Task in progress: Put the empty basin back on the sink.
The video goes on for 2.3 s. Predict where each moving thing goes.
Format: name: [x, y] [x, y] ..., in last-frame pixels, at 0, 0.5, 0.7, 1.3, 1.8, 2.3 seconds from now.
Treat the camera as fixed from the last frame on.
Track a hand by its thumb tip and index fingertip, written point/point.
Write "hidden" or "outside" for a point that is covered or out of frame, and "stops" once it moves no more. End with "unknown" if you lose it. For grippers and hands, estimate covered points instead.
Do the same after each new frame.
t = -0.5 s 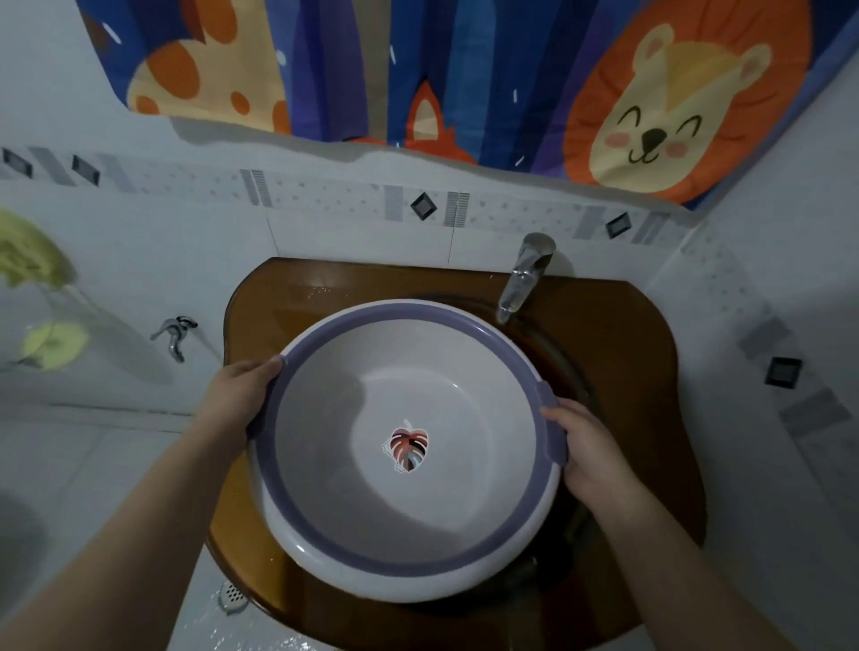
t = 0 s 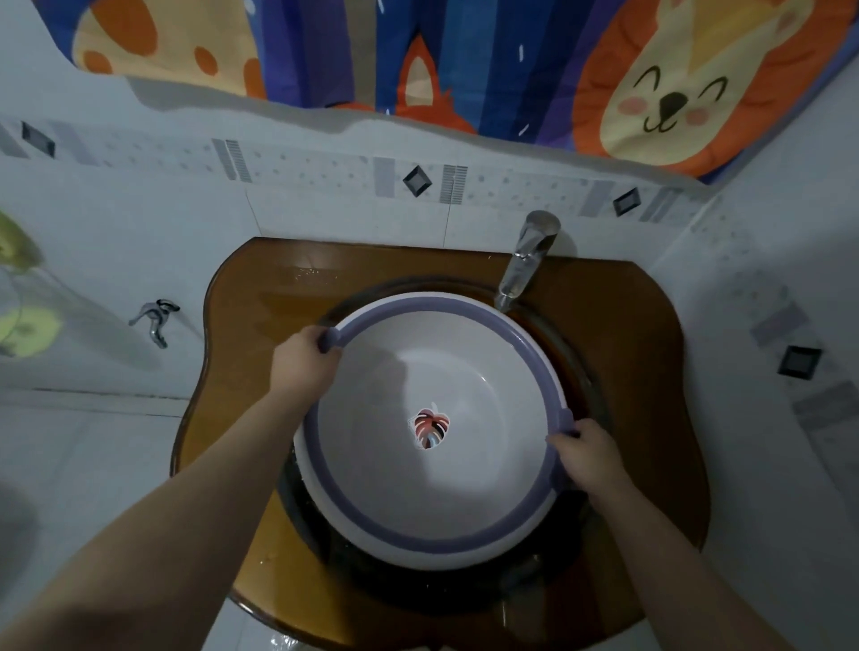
left hand: [334, 341]/[330, 335] [351, 343]/[343, 344] [345, 344]/[347, 336] [319, 393]/[313, 371] [324, 405]/[320, 373] [324, 380]/[329, 351]
right hand: [548, 434]/[557, 431] [538, 434]/[552, 438] [541, 452]/[550, 453] [543, 391]/[552, 381] [546, 400]/[552, 356] [545, 430]/[555, 390]

